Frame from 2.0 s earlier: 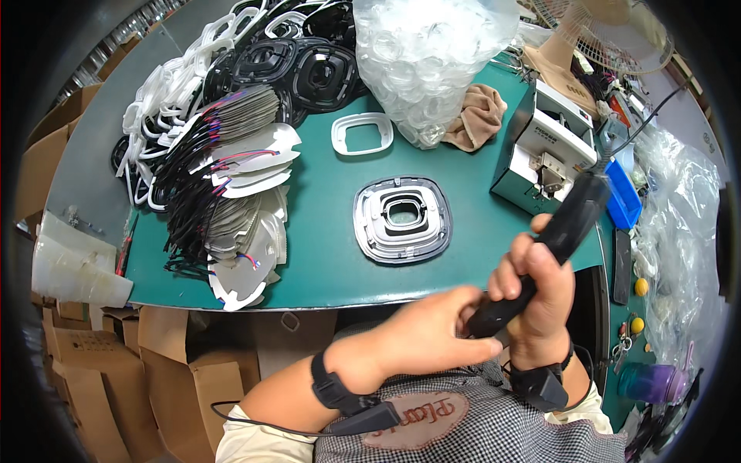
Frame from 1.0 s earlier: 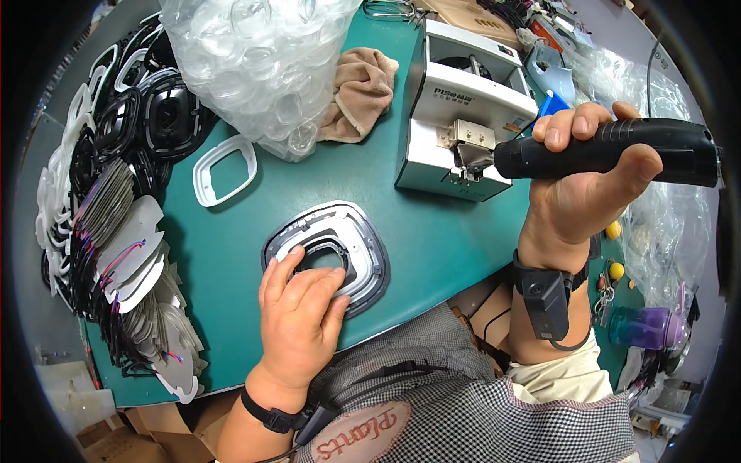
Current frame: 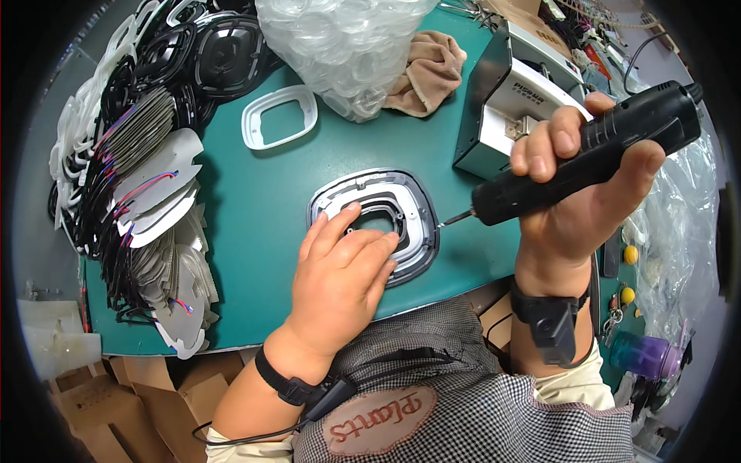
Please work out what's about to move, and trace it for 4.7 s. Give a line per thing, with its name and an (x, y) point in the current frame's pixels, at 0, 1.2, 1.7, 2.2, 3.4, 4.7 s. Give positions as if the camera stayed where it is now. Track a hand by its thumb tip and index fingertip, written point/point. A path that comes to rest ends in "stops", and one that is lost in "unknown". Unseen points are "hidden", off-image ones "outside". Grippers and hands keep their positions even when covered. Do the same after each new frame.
black electric screwdriver: (581, 156) (540, 121) (662, 153) (627, 139) (396, 152) (571, 216)
right hand: (669, 163)/(584, 88) (573, 124)/(501, 76) (685, 151)/(649, 114) (662, 134)/(613, 96) (325, 275)/(339, 106) (612, 187)/(585, 183)

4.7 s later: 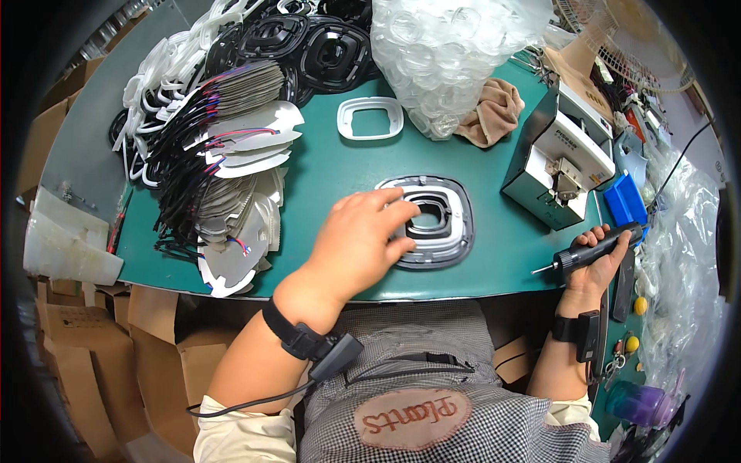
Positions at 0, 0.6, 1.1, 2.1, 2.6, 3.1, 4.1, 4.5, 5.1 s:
black electric screwdriver: (591, 251) (583, 234) (580, 230) (573, 234) stops
clear plastic bag of lenses: (446, 56) (446, 56) (446, 56) (446, 34) (458, 30) stops
left hand: (406, 243)/(413, 211) (337, 227)/(335, 197) (337, 216)/(336, 187) (444, 11)/(445, 7) (403, 58)/(399, 52) (343, 19)/outside outside outside unknown
right hand: (628, 233)/(607, 228) (591, 216)/(604, 212) (596, 222)/(610, 209) (483, 14)/outside (546, 98)/(546, 88) (584, 72)/(577, 57) (505, 29)/(502, 13) (496, 13)/(497, 11) outside

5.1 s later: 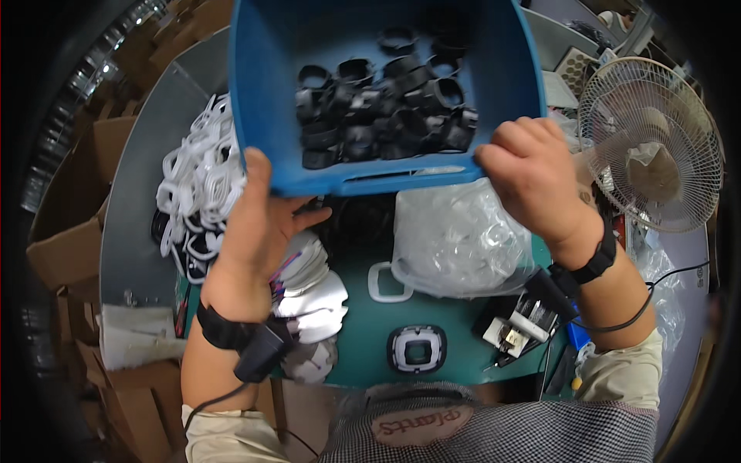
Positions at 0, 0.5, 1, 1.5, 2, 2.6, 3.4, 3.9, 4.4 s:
large blue plastic bin: (384, 93) (291, 155) (301, 145) (321, 125) (333, 124) (274, 97) (511, 123) (490, 129) (490, 129)
bunch of small black plastic rings: (384, 106) (282, 167) (302, 163) (355, 207) (360, 222) stops
left hand: (253, 145)/(301, 150) (216, 251)/(212, 220) (236, 236)/(213, 197) (255, 211)/(243, 165) (244, 209)/(242, 168) (203, 195)/(185, 173) (272, 222)/(279, 213) (327, 326)/(332, 318) (317, 428)/(310, 425)
right hand: (493, 164)/(496, 168) (408, 252)/(395, 227) (408, 244)/(401, 216) (417, 242)/(410, 216) (422, 239)/(414, 215) (450, 172)/(460, 128) (558, 158)/(551, 161) (583, 208)/(585, 193) (481, 419)/(477, 421)

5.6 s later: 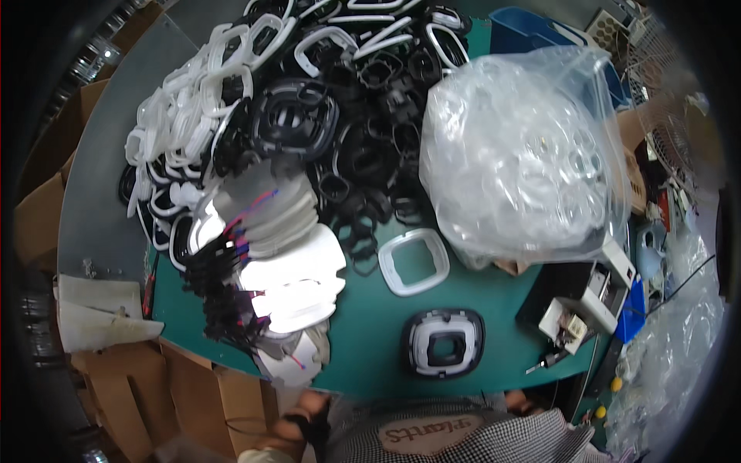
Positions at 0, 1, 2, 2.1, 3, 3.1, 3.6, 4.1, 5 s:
black electric screwdriver: (558, 357) (558, 357) (578, 331) (586, 332) (558, 395) (555, 384) (554, 363) (557, 362) (557, 379)
left hand: (324, 405)/(329, 396) (426, 378)/(433, 351) (418, 370)/(420, 336) (385, 364)/(385, 337) (432, 369)/(434, 335) (418, 376)/(417, 349) (477, 357)/(493, 340) (580, 178)/(570, 156) (442, 338)/(440, 342)
right hand: (499, 411)/(495, 404) (482, 372)/(491, 349) (593, 314)/(622, 302) (601, 321)/(630, 315) (542, 434)/(599, 366) (540, 420)/(593, 354) (530, 362)/(574, 339) (524, 359)/(569, 339) (534, 375)/(583, 352)

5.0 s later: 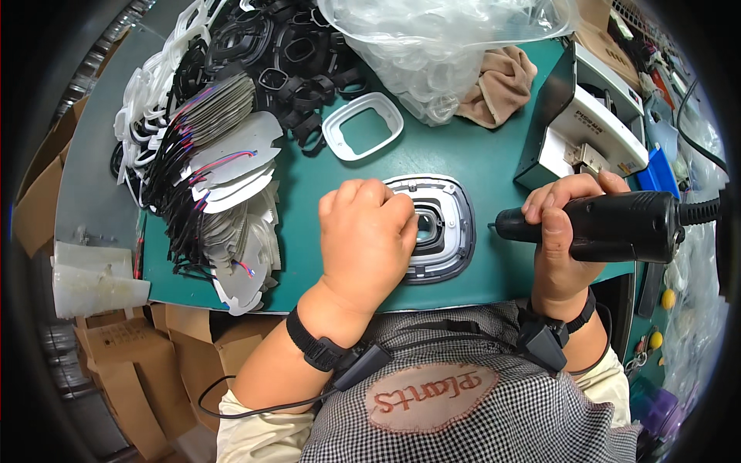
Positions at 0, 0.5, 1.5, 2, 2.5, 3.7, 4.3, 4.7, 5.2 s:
black electric screwdriver: (591, 227) (589, 222) (580, 220) (584, 220) (496, 187) (577, 197) (588, 199) (590, 205) (586, 206)
small black plastic ring: hidden hidden hidden (316, 54) (434, 212) (418, 215) stops
left hand: (408, 214)/(404, 215) (417, 268)/(425, 232) (285, 85)/(282, 65) (310, 78)/(312, 63) (422, 235)/(427, 204) (404, 237)/(407, 230) (396, 233)/(408, 225) (404, 229)/(407, 222) (409, 230)/(410, 220)
right hand: (546, 210)/(608, 160) (551, 206)/(608, 156) (546, 208)/(600, 160) (532, 213)/(591, 165) (452, 213)/(478, 148) (568, 177)/(565, 141) (579, 179)/(577, 141) stops

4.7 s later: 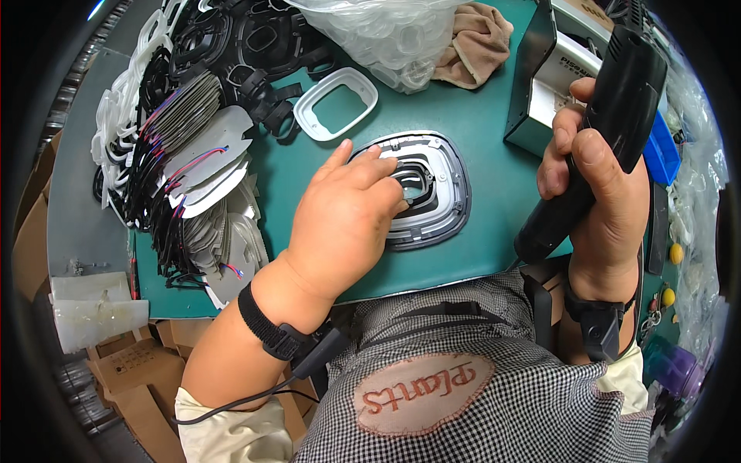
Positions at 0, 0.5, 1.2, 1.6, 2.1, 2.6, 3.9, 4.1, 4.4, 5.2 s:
black electric screwdriver: (597, 145) (595, 149) (627, 155) (630, 157) (653, 161) (684, 169) (682, 112) (673, 137) (652, 142) (581, 103)
white plate with red and blue wires: hidden hidden hidden hidden hidden hidden (342, 177) (326, 177) (370, 185) (411, 184)
left hand: (392, 205)/(394, 197) (398, 206)/(397, 194) (179, 191)/(163, 147) (147, 127)/(135, 117) (189, 111)/(168, 93) unknown
right hand: (588, 122)/(567, 79) (582, 124)/(569, 80) (632, 137)/(627, 91) (632, 140)/(629, 95) (659, 148)/(653, 101) (696, 154)/(686, 105) unknown

